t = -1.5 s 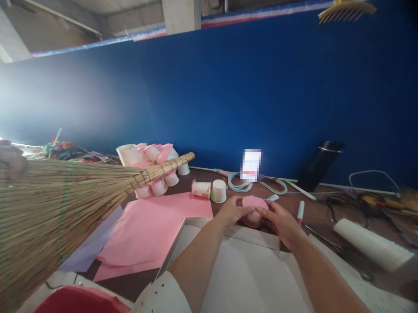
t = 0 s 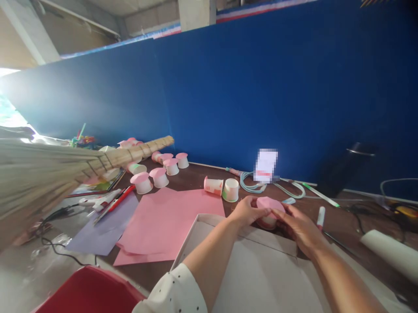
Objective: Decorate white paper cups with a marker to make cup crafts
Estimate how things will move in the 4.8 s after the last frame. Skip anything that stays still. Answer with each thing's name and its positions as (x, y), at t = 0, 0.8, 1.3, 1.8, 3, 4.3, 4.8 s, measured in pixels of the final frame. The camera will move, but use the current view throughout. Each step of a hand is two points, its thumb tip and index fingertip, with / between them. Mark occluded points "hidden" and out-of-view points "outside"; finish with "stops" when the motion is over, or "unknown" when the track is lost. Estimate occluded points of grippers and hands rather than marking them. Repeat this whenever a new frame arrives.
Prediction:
left hand: (272, 210)/(261, 201) (272, 210)/(261, 201) (271, 210)/(262, 200) (271, 210)/(262, 201) (270, 210)/(262, 202) (266, 192)/(263, 199) (265, 196)/(262, 199)
right hand: (274, 208)/(271, 201) (274, 207)/(271, 201) (273, 208)/(271, 202) (274, 207)/(271, 201) (274, 208)/(270, 201) (280, 198)/(272, 196) unknown

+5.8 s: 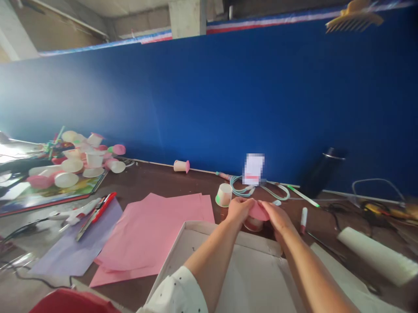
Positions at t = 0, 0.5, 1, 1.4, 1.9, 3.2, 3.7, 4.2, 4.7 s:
left hand: (254, 200)/(252, 204) (254, 199)/(252, 204) (254, 198)/(253, 203) (253, 198)/(252, 204) (254, 198)/(252, 204) (255, 199)/(257, 199) (255, 199)/(258, 200) (250, 195)/(253, 194) (251, 198)/(252, 196)

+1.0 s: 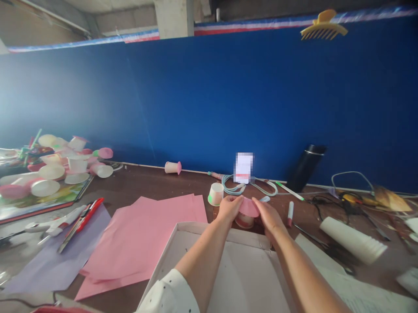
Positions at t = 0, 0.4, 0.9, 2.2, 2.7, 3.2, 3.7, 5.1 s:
left hand: (244, 196)/(243, 201) (243, 195)/(242, 201) (244, 196)/(243, 201) (245, 196)/(247, 197) (244, 196)/(248, 197) (240, 192)/(244, 191) (241, 195)/(242, 194) (240, 196)/(243, 197)

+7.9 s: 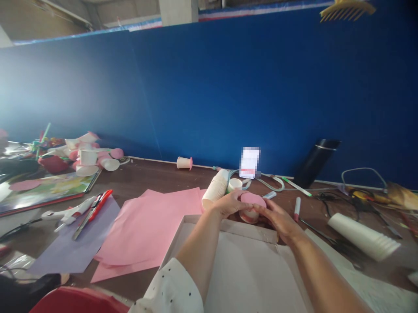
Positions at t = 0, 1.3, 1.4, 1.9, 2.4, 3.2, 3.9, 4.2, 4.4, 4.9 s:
right hand: (255, 204)/(252, 199) (254, 204)/(252, 198) (254, 204)/(252, 197) (256, 205)/(258, 188) (256, 204)/(255, 193) stops

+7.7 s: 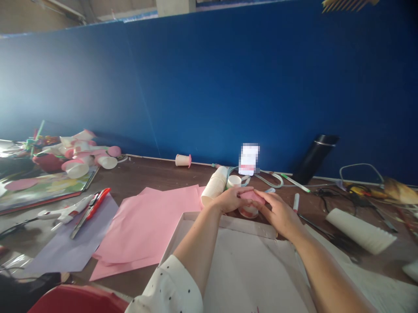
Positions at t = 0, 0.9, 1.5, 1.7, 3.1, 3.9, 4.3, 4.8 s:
left hand: (256, 201)/(252, 187) (247, 187)/(246, 184) (249, 189)/(252, 194) (249, 190)/(252, 193) (254, 199)/(252, 191) unknown
right hand: (256, 201)/(255, 191) (268, 192)/(267, 185) (264, 193)/(256, 197) (260, 193)/(257, 196) (256, 201)/(254, 196) (254, 204)/(252, 197) unknown

